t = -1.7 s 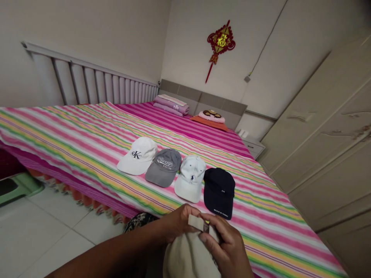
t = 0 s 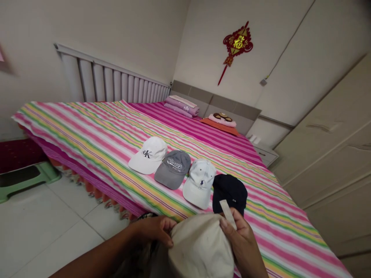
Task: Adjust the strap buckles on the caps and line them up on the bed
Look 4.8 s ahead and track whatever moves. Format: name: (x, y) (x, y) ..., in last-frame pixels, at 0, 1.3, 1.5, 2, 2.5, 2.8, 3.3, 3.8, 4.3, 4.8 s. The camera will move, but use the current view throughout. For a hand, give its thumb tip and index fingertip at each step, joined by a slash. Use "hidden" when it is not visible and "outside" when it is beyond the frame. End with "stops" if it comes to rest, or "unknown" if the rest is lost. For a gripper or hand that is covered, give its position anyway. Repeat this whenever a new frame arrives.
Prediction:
beige baseball cap: (201, 247) (259, 244) (288, 242) (277, 235) stops
white CK cap: (148, 155) (148, 155) (148, 155) (155, 154) (173, 157) (187, 160) (188, 158) (213, 232) (209, 269) outside
gray cap with white lettering: (173, 168) (173, 168) (173, 168) (173, 168) (185, 175) (194, 179) (187, 180) (177, 181) stops
pale blue polo-logo cap: (199, 183) (199, 183) (199, 183) (199, 183) (206, 187) (212, 187) stops
dark navy cap: (230, 194) (230, 194) (230, 194) (229, 199) (232, 189) (237, 191) (236, 196) stops
left hand: (171, 249)/(180, 242) (202, 176)/(193, 161) (182, 163)/(177, 151) (162, 149)/(147, 139) unknown
right hand: (221, 218)/(221, 218) (272, 207)/(270, 202) (282, 195)/(279, 195) (236, 183)/(243, 179) (213, 179)/(213, 180) (223, 180)/(224, 179) (175, 198)/(172, 190) (234, 198)/(226, 196) (235, 230)/(228, 246) (225, 227)/(221, 236)

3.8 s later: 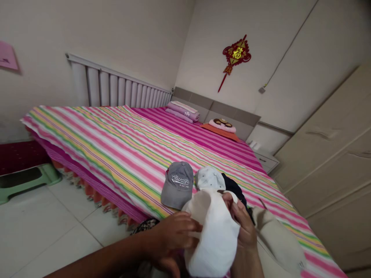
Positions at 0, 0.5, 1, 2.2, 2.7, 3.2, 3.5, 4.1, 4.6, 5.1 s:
white CK cap: (211, 232) (206, 263) (202, 273) (182, 256) (183, 246) (150, 173) (142, 129) (147, 160) stops
gray cap with white lettering: (177, 185) (177, 185) (177, 185) (177, 185) (177, 185) (177, 185) (177, 185) (172, 180) (161, 198) hidden
left hand: (187, 265)/(205, 239) (197, 237)/(208, 227) (210, 230)/(208, 232) (184, 197)/(186, 197) (150, 235)/(162, 233) (131, 179)/(133, 171) (128, 145)/(131, 139) (133, 162)/(131, 160) (160, 171)/(172, 179) (182, 217)/(195, 212)
right hand: (231, 201)/(224, 199) (232, 232)/(226, 247) (222, 228)/(219, 238) (223, 231)/(210, 227) (213, 206)/(209, 207) (198, 203)/(194, 201) (186, 214)/(187, 214) (184, 203)/(185, 207) (184, 235)/(183, 228) (203, 219)/(197, 213)

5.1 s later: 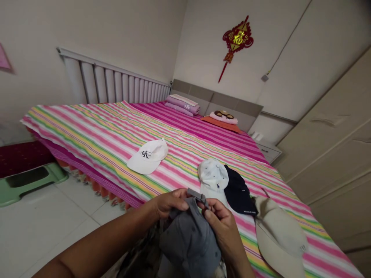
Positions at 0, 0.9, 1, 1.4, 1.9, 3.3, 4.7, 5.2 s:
gray cap with white lettering: (190, 236) (186, 250) (188, 251) (188, 251) (189, 249) (170, 201) (149, 156) (149, 156)
pale blue polo-logo cap: (213, 179) (213, 179) (213, 179) (213, 179) (213, 179) (213, 179) (206, 181) (194, 235)
left hand: (187, 208)/(199, 204) (202, 209)/(198, 213) (202, 212)/(199, 215) (202, 209)/(197, 212) (203, 211)/(201, 213) (147, 209)/(155, 200) (179, 169)/(185, 179) (200, 214)/(211, 196)
right hand: (208, 210)/(202, 204) (208, 216)/(202, 210) (209, 214)/(204, 213) (208, 219)/(203, 201) (215, 205)/(215, 203) (203, 171)/(198, 170) (216, 198)/(215, 196) (248, 225)/(220, 209)

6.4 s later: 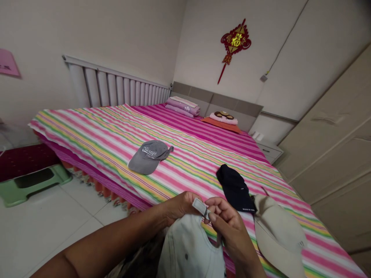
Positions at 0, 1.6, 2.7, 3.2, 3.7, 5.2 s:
pale blue polo-logo cap: (191, 247) (157, 160) (142, 173) stops
dark navy cap: (235, 188) (235, 188) (235, 188) (226, 176) (202, 223) (186, 225)
left hand: (206, 214)/(201, 212) (147, 148)/(153, 145) (165, 205)/(170, 196) (188, 172)/(196, 180) (196, 197)/(200, 191) (191, 182)/(189, 184)
right hand: (209, 213)/(206, 203) (184, 144)/(184, 142) (245, 204)/(240, 206) (232, 200)/(233, 198) (248, 231)/(221, 219) (224, 202)/(219, 203)

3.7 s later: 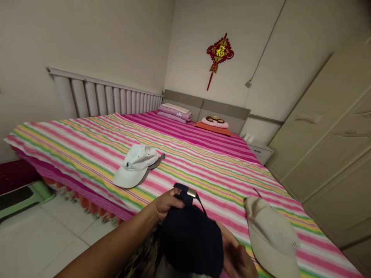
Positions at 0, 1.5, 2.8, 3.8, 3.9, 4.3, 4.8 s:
beige baseball cap: (271, 234) (271, 234) (271, 234) (267, 230) (263, 226) (216, 214) (149, 227)
dark navy cap: (191, 236) (173, 239) (138, 162) stops
left hand: (182, 207)/(187, 200) (176, 191)/(175, 194) (142, 167)/(138, 152) (138, 227)/(141, 221) (145, 226)/(149, 222) (172, 203)/(184, 210) (149, 214)/(165, 198)
right hand: (236, 240)/(211, 228) (212, 210)/(207, 212) (152, 171)/(153, 168) (287, 248)/(292, 253) (282, 244)/(288, 250) (231, 234)/(226, 222) (201, 217)/(192, 213)

